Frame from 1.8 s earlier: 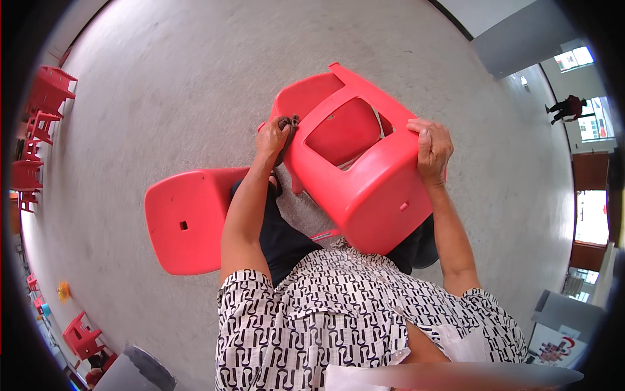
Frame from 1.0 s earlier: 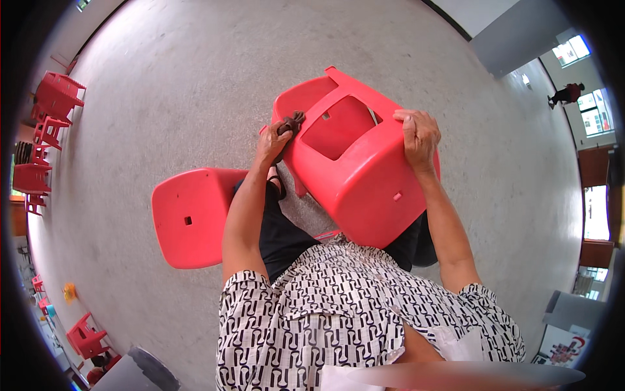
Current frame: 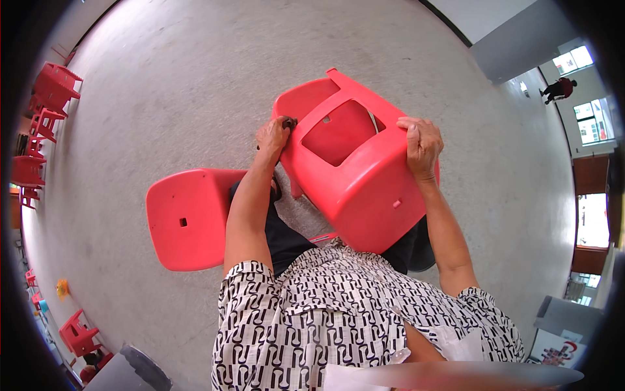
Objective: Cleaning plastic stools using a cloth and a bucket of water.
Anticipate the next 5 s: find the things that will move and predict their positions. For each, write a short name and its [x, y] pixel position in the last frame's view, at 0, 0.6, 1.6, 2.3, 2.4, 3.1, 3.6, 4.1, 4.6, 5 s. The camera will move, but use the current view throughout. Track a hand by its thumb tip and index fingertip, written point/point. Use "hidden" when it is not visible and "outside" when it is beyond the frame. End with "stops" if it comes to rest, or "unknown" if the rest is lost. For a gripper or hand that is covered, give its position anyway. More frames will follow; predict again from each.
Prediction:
red plastic stool: [357, 170] [362, 171] [358, 160] [358, 154] [360, 154] [360, 169] [365, 171] [360, 169] [362, 169] [356, 161]
brown cloth: [288, 125] [291, 129] [324, 139] [295, 175] [291, 173] [279, 132] [286, 133] [285, 130] [288, 124] [268, 141]
left hand: [288, 129]/[290, 119] [292, 128]/[292, 123] [326, 141]/[325, 134] [289, 177]/[285, 163] [286, 173]/[280, 160] [281, 134]/[273, 126] [293, 140]/[281, 126] [288, 133]/[278, 118] [290, 131]/[280, 116] [273, 139]/[260, 136]
right hand: [414, 123]/[403, 124] [420, 126]/[407, 126] [404, 111]/[395, 113] [405, 104]/[396, 105] [408, 104]/[398, 105] [419, 121]/[407, 121] [425, 127]/[412, 127] [420, 124]/[408, 124] [423, 125]/[411, 125] [414, 113]/[401, 115]

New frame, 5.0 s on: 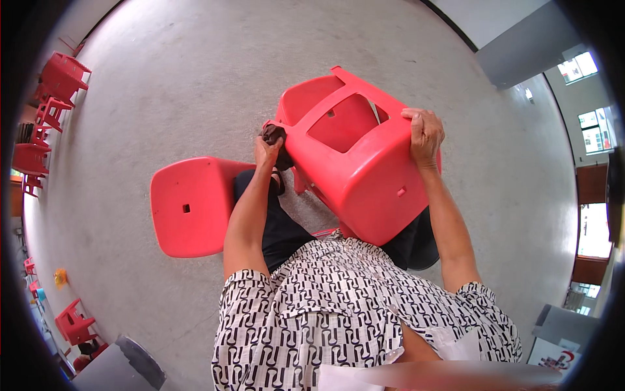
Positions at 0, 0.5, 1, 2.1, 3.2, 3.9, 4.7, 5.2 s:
red plastic stool: [361, 158] [365, 164] [362, 165] [363, 158] [366, 151] [364, 143] [389, 136] [369, 140]
brown cloth: [275, 139] [293, 124] [282, 133] [296, 122] [315, 133] [346, 179] [395, 145] [331, 129]
left hand: [280, 137]/[267, 134] [293, 128]/[293, 119] [289, 131]/[275, 125] [309, 128]/[297, 123] [327, 138]/[311, 133] [345, 150]/[361, 150] [394, 112]/[420, 120] [344, 107]/[353, 110]
right hand: [418, 113]/[406, 115] [422, 120]/[410, 121] [420, 121]/[408, 121] [414, 113]/[403, 115] [425, 102]/[415, 104] [377, 110]/[391, 116] [438, 85]/[439, 97] [411, 90]/[410, 101]

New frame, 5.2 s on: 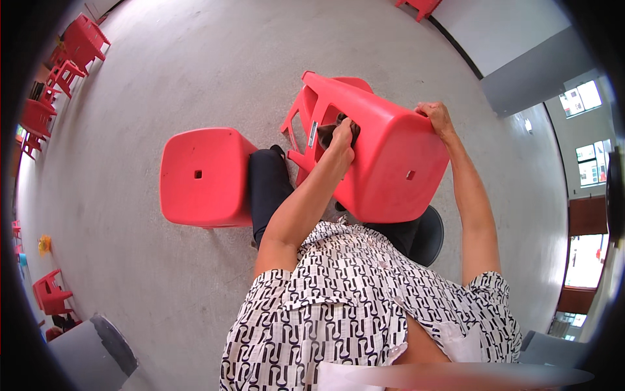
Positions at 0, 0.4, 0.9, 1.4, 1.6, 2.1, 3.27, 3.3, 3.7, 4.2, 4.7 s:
red plastic stool: [373, 149] [366, 152] [362, 153] [360, 160] [359, 162] [358, 165] [360, 164] [360, 164] [360, 160] [356, 158] [354, 162]
brown cloth: [338, 133] [341, 131] [333, 135] [350, 96] [329, 91] [313, 98] [307, 112] [305, 114] [283, 155] [305, 113] [301, 118]
left hand: [353, 113]/[361, 118] [345, 121]/[347, 125] [333, 126]/[332, 127] [350, 104]/[342, 102] [332, 93]/[322, 87] [322, 107]/[314, 98] [313, 122]/[305, 114] [311, 125]/[303, 118] [294, 156]/[285, 155] [320, 125]/[310, 111] [316, 129]/[303, 120]
right hand: [418, 104]/[416, 115] [408, 109]/[397, 117] [406, 115]/[394, 119] [405, 124]/[395, 129] [405, 127]/[394, 132] [405, 133]/[394, 137] [410, 132]/[397, 137] [411, 132]/[398, 137] [408, 124]/[397, 127] [404, 120]/[392, 124] [405, 126]/[394, 129]

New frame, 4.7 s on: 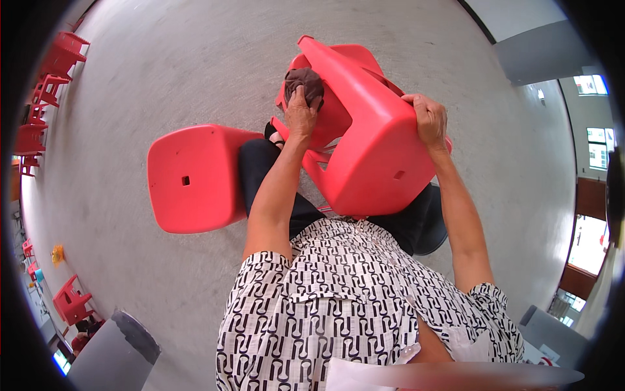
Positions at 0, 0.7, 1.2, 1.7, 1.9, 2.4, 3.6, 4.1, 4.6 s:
red plastic stool: [363, 135] [366, 128] [367, 128] [370, 129] [368, 129] [368, 128] [359, 123] [360, 120] [366, 120]
brown cloth: [304, 86] [295, 129] [332, 170] [356, 124] [327, 175] [366, 107] [363, 107] [362, 100] [342, 142]
left hand: [320, 97]/[307, 88] [303, 132]/[287, 128] [335, 173]/[327, 152] [370, 128]/[351, 118] [341, 182]/[325, 170] [384, 120]/[365, 103] [387, 127]/[364, 102] [384, 119]/[358, 97] [356, 164]/[334, 144]
right hand: [419, 97]/[407, 99] [414, 87]/[402, 91] [412, 86]/[401, 87] [410, 89]/[400, 89] [414, 88]/[403, 91] [414, 87]/[403, 90] [417, 84]/[407, 86] [413, 82]/[403, 85] [410, 85]/[406, 91]

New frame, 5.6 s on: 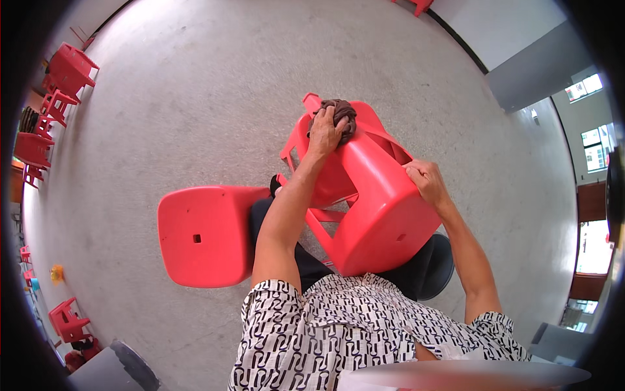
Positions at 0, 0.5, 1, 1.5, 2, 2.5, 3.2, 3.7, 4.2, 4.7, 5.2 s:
red plastic stool: [363, 192] [361, 205] [367, 206] [364, 208] [366, 205] [365, 194] [364, 191] [370, 187] [375, 183] [381, 170] [377, 177]
brown cloth: [337, 119] [319, 112] [354, 133] [330, 108] [324, 120] [367, 143] [319, 132] [301, 177] [310, 181] [333, 164] [308, 163]
left hand: [347, 119]/[335, 108] [329, 113]/[322, 103] [365, 136]/[362, 128] [335, 109]/[330, 99] [331, 128]/[319, 118] [369, 151]/[362, 136] [326, 132]/[316, 127] [307, 172]/[292, 173] [310, 176]/[295, 180] [344, 167]/[327, 165] [315, 164]/[301, 162]
right hand: [410, 168]/[412, 172] [415, 205]/[410, 199] [421, 210]/[416, 204] [422, 215]/[417, 209] [415, 189]/[410, 186] [400, 164]/[403, 168] [409, 165]/[407, 169] [414, 160]/[414, 163] [420, 150]/[413, 152] [444, 129]/[435, 132] [431, 138]/[425, 133]

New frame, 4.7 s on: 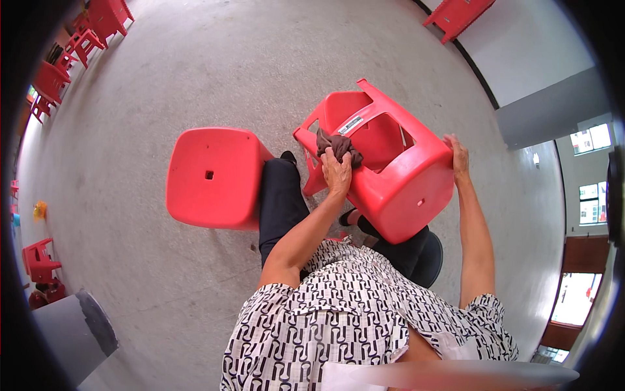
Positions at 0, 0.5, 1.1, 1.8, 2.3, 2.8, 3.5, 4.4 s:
red plastic stool: [383, 164] [378, 168] stops
brown cloth: [338, 149] [313, 145] [291, 144] [325, 167] [291, 147] [294, 148] [327, 164] [325, 146]
left hand: [348, 153]/[331, 149] [319, 147]/[306, 143] [294, 147]/[286, 143] [333, 178]/[320, 169] [295, 148]/[285, 144] [301, 152]/[289, 144] [330, 165]/[321, 154] [331, 149]/[325, 137]
right hand: [450, 136]/[440, 139] [436, 139]/[432, 135] [447, 162]/[442, 156] [435, 147]/[430, 144] [440, 152]/[435, 147] [442, 155]/[437, 150] [427, 140]/[422, 137] [432, 145]/[425, 142]

